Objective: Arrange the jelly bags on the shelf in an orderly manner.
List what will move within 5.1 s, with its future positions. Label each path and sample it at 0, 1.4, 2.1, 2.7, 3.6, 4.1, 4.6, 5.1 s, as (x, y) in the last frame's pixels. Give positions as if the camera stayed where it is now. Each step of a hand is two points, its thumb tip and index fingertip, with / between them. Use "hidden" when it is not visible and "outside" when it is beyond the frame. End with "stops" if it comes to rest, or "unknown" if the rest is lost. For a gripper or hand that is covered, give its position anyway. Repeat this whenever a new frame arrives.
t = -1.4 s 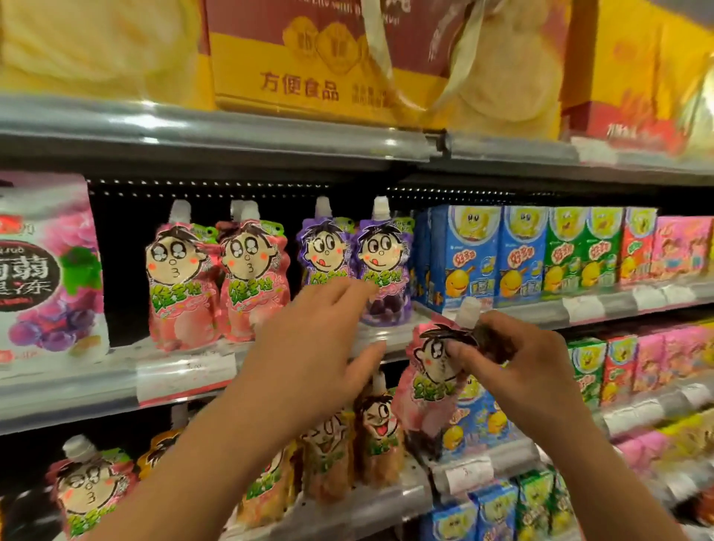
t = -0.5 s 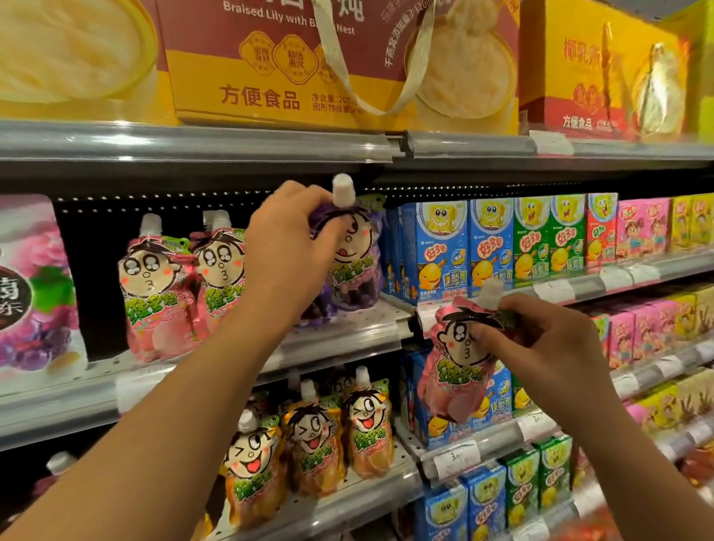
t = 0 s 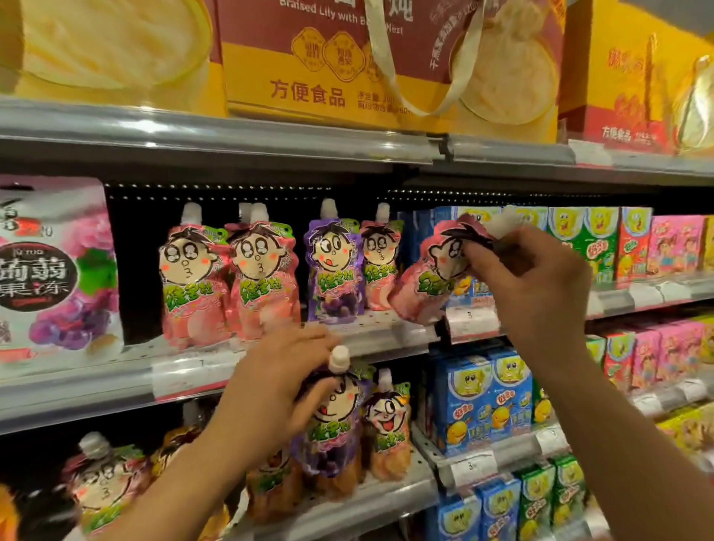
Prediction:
pink peach jelly pouch: (437, 273) (392, 265) stops
purple grape jelly pouch: (330, 426) (341, 437) outside outside outside outside hidden hidden
pink peach jelly pouch: hidden outside outside outside outside outside outside (409, 503)
left hand: (335, 379)/(338, 359) (343, 387)/(341, 356) outside outside outside outside outside (315, 394)/(326, 349)
right hand: (468, 243)/(480, 250) (362, 423)/(366, 401) outside outside outside outside outside (426, 479)/(428, 479)

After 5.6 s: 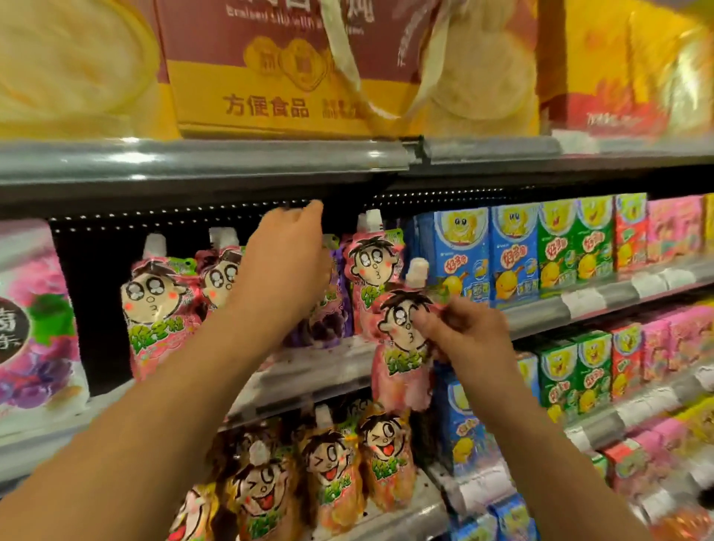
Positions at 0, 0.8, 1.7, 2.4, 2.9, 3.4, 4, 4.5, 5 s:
pink peach jelly pouch: (374, 273) (374, 273) (374, 273) (374, 273) (374, 273) (380, 288) (374, 286) (338, 388) (338, 388)
purple grape jelly pouch: (328, 296) (317, 295) (291, 292) (241, 476) (235, 491) (231, 499) (231, 493) outside outside
pink peach jelly pouch: (404, 348) (384, 361) (388, 360) (378, 316) (332, 293) (335, 299) stops
left hand: (318, 247)/(314, 208) (315, 253)/(298, 228) (285, 209)/(281, 191) (249, 413)/(247, 393) (247, 429)/(255, 395) (246, 434)/(254, 400) (247, 426)/(251, 396) (280, 467)/(280, 443) outside
right hand: (412, 315)/(418, 324) (381, 320)/(394, 338) (379, 317)/(386, 325) (388, 281)/(390, 299) (340, 262)/(334, 267) (372, 226)/(370, 214) (377, 240)/(375, 225) (341, 494)/(336, 461) outside

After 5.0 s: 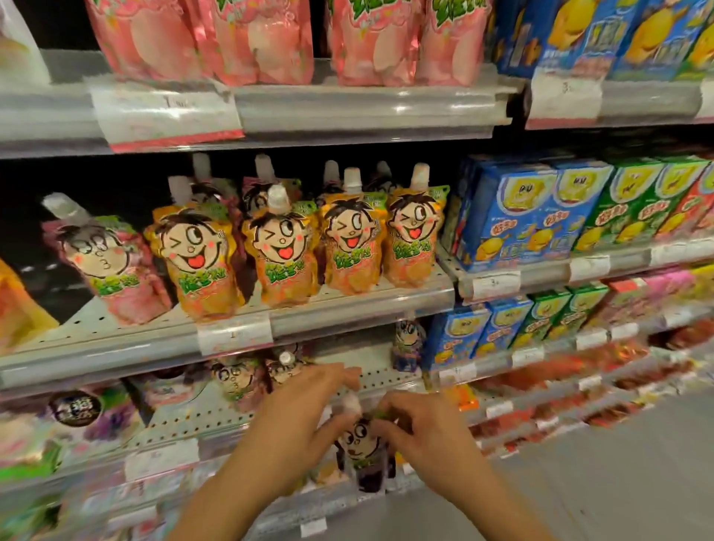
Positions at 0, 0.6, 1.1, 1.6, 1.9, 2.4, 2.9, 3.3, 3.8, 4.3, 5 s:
purple grape jelly pouch: (407, 346) (407, 346) (407, 346) (407, 346) (391, 349) (391, 350) (350, 361) stops
purple grape jelly pouch: (364, 450) (369, 380) (349, 362) (334, 347) (315, 347) (315, 347) (315, 347) (315, 347) hidden hidden hidden
orange jelly pouch: (412, 236) (412, 236) (412, 236) (412, 236) (412, 236) (412, 236) (412, 236) (412, 236) (412, 236) (420, 249) (413, 397)
left hand: (361, 410)/(367, 383) (270, 385)/(268, 334) (270, 389)/(268, 327) (272, 391)/(268, 329) (272, 389)/(267, 328) (270, 391)/(269, 329) (272, 392)/(269, 330) (276, 397)/(270, 331) (279, 392)/(272, 332) (282, 391)/(270, 331) (276, 394)/(273, 336)
right hand: (367, 425)/(372, 418) (392, 354)/(388, 359) unknown

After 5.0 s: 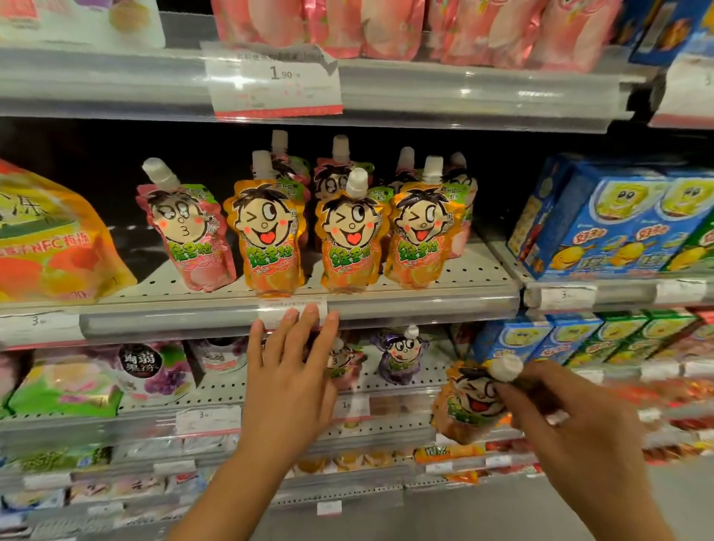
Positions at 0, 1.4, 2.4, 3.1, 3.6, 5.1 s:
orange jelly pouch: (471, 404) (482, 437) (446, 347) stops
pink peach jelly pouch: (344, 364) (320, 404) (228, 393) (247, 392) (384, 415) (486, 240)
left hand: (325, 377)/(328, 320) (298, 376)/(286, 370) (216, 367)/(201, 367) (233, 385)/(224, 378) (381, 382)/(373, 371) (374, 364)/(372, 312)
right hand: (500, 392)/(503, 384) (506, 428)/(502, 409) (464, 333)/(465, 335) (392, 392)/(385, 379) (391, 380)/(392, 384) (506, 224)/(515, 209)

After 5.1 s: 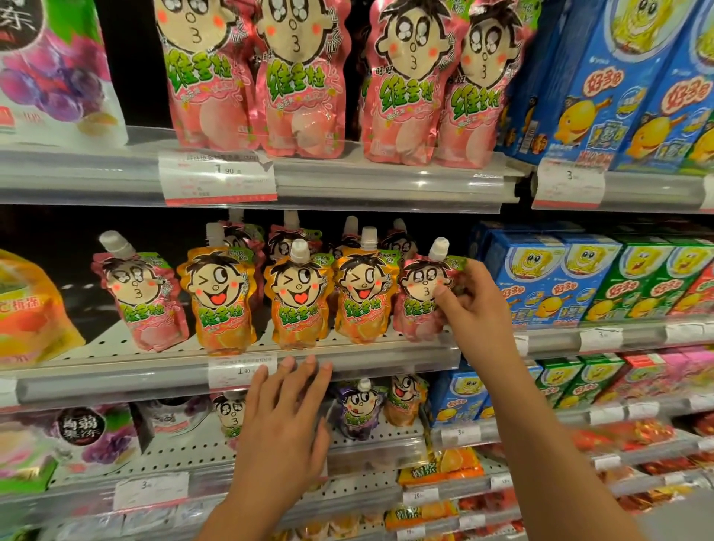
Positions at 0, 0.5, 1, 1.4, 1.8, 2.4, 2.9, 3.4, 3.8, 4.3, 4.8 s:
orange jelly pouch: (363, 294) (363, 294) (372, 300) (413, 403) (425, 480) (422, 494) (422, 498) (411, 500) (353, 498) (303, 442) (288, 403)
pink peach jelly pouch: (291, 400) (291, 400) (291, 400) (291, 400) (291, 400) (297, 397) (295, 411) (307, 457) (244, 464) (213, 457) (214, 456)
left hand: (322, 420)/(322, 366) (321, 423)/(323, 366) (318, 425)/(321, 368) (321, 422)/(322, 371) (319, 440)/(326, 411) (292, 404)/(290, 419) (293, 408)/(287, 397) (299, 438)/(297, 421) (227, 442)/(222, 422) (195, 454)/(187, 441) (196, 462)/(184, 450)
right hand: (437, 283)/(444, 270) (383, 274)/(391, 234) (395, 266)/(393, 271) (453, 377)/(451, 369) (446, 452)/(447, 448) (440, 478)/(441, 469) (444, 477)/(443, 469) (443, 478)/(436, 470) (374, 480)/(370, 475) (333, 428)/(325, 436) (314, 386)/(315, 394)

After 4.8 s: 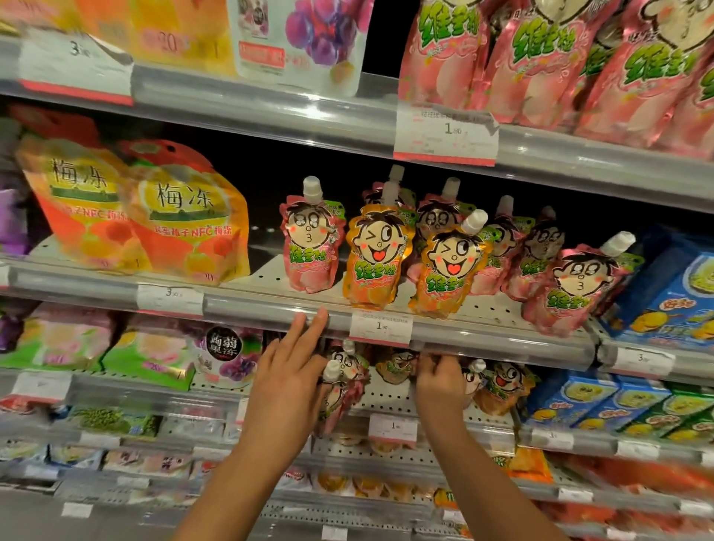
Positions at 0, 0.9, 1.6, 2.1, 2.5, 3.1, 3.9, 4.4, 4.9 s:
orange jelly pouch: (504, 386) (504, 386) (504, 386) (504, 386) (504, 386) (504, 386) (502, 388) (530, 470) (421, 423)
pink peach jelly pouch: (334, 396) (332, 402) (408, 425) (529, 321) (537, 261) (511, 274) stops
left hand: (327, 398)/(324, 384) (320, 398)/(323, 383) (410, 402)/(396, 396) (359, 375)/(355, 330) (357, 382)/(356, 328) (360, 380)/(355, 328) (361, 376)/(356, 326) (358, 384)/(356, 328) (351, 388)/(355, 328)
right hand: (428, 356)/(425, 364) (399, 406)/(390, 392) (422, 402)/(418, 396) (578, 305)/(570, 301) (598, 239)/(585, 239) (579, 274)/(581, 251) (522, 376)/(524, 377) (543, 447)/(545, 454) (443, 409)/(441, 412)

